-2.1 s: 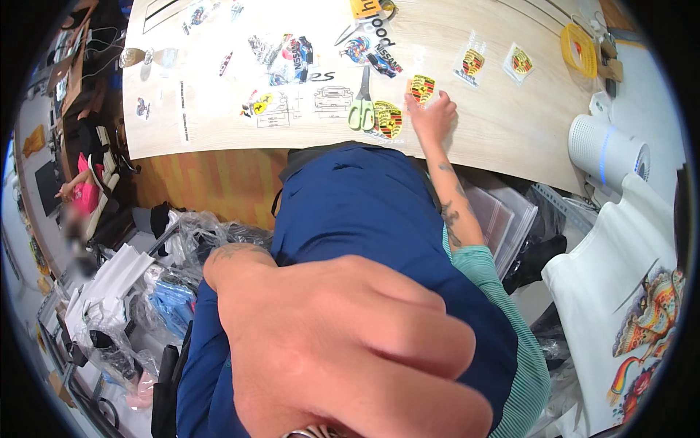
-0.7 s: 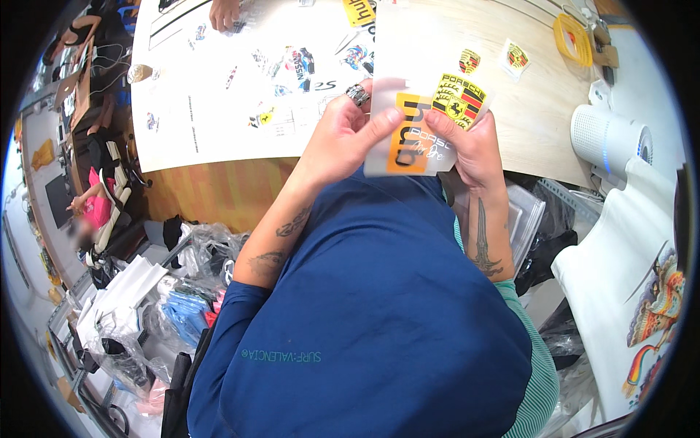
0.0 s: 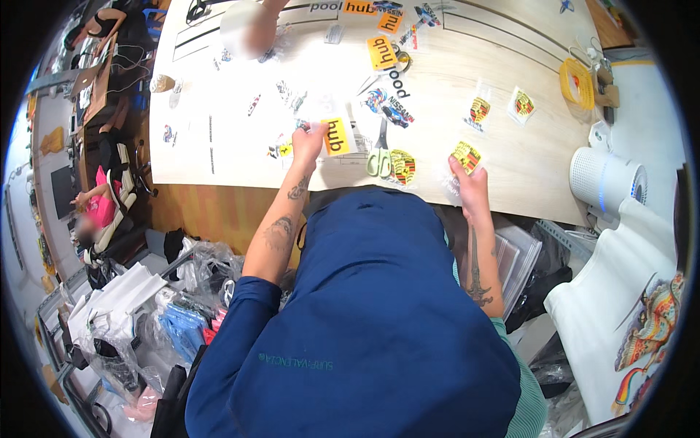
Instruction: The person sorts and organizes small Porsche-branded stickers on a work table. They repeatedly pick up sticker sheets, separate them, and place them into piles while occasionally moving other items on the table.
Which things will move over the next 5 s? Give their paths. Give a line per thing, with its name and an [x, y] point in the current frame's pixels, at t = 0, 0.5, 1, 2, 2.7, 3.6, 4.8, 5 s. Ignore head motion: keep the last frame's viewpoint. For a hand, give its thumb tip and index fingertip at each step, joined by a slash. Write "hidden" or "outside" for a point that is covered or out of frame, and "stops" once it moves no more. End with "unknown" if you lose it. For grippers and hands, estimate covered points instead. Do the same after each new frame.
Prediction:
orange pool hub sticker: [335, 137] [406, 58] stops
bunch of Porsche crest stickers: [465, 160] [453, 161] [394, 108] [344, 109] [416, 162] [351, 142] [390, 156] [394, 157]
Porsche GT3 RS sticker: [401, 168] [401, 168] [401, 168] [401, 168] hidden hidden [452, 140] [465, 134]
left hand: [327, 122]/[316, 123] [348, 87]/[349, 94] [385, 130]/[387, 125] [341, 130]/[347, 119] [392, 164]/[399, 162] [335, 150]/[346, 137] [389, 173]/[382, 150] [386, 166]/[390, 150]
right hand: [452, 159]/[451, 156] [443, 161]/[441, 159] [434, 126]/[427, 126] [431, 156]/[442, 135] [407, 180]/[438, 108] [411, 176]/[414, 143] [444, 180]/[457, 132] [456, 171]/[465, 141]

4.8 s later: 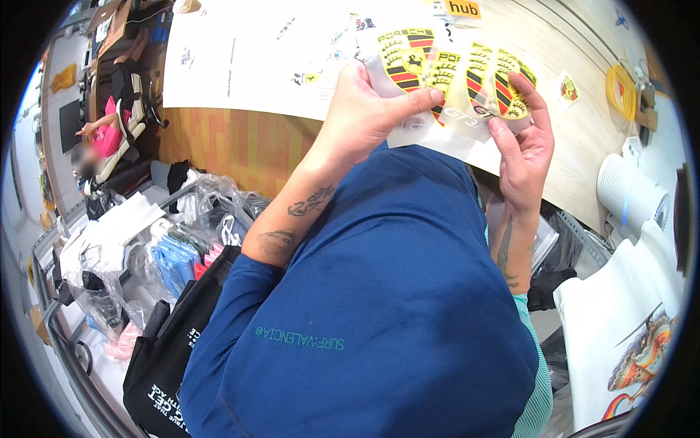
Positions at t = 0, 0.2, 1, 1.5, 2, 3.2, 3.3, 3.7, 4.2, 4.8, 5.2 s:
bunch of Porsche crest stickers: [443, 79] [445, 83] [437, 90] [458, 94] [459, 92] [412, 83] [411, 90] [403, 119] [412, 106] [416, 78] [429, 79]
Porsche GT3 RS sticker: [505, 88] [518, 87] [541, 101] [517, 86] [504, 93] hidden hidden hidden hidden hidden hidden
small Porsche crest sticker: [523, 82] [523, 82] [523, 82] [523, 82] [523, 82] [523, 82] [523, 82] [523, 82] [523, 82] [523, 83] [538, 105]
left hand: [441, 94]/[434, 72] [439, 86]/[443, 74] [416, 79]/[427, 87] [439, 89]/[454, 92] [429, 77]/[444, 88] [405, 90]/[402, 85] [400, 91]/[399, 83] [412, 114]/[404, 92] [417, 97]/[416, 84] [416, 82]/[410, 60] [432, 79]/[426, 62]
right hand: [498, 120]/[517, 76] [509, 117]/[522, 89] [545, 152]/[552, 107] [495, 119]/[504, 90] [501, 125]/[488, 105] [423, 105]/[417, 105] [424, 109]/[415, 108] [411, 138]/[399, 145] [418, 132]/[409, 136] [506, 95]/[525, 96] [521, 119]/[531, 120]

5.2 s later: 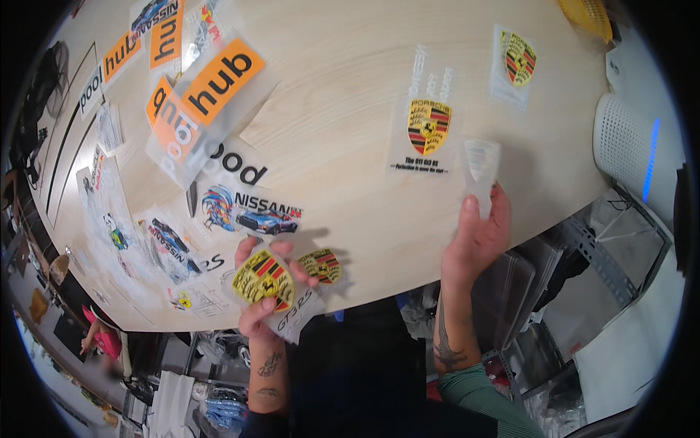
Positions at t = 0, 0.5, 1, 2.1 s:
bunch of Porsche crest stickers: [268, 285] [284, 254] [281, 262] [316, 240]
Porsche crest sticker with white text: [320, 265] [293, 257] [296, 259] hidden
Porsche 911 sticker with black text: [428, 129] [428, 129] [448, 128] [415, 208]
left hand: [268, 300]/[250, 234] [259, 268]/[255, 191] [267, 279]/[269, 176] [295, 235]/[310, 213]
right hand: [457, 203]/[476, 182] [347, 283]/[377, 218] [428, 146]/[473, 124] [421, 226]/[419, 204]

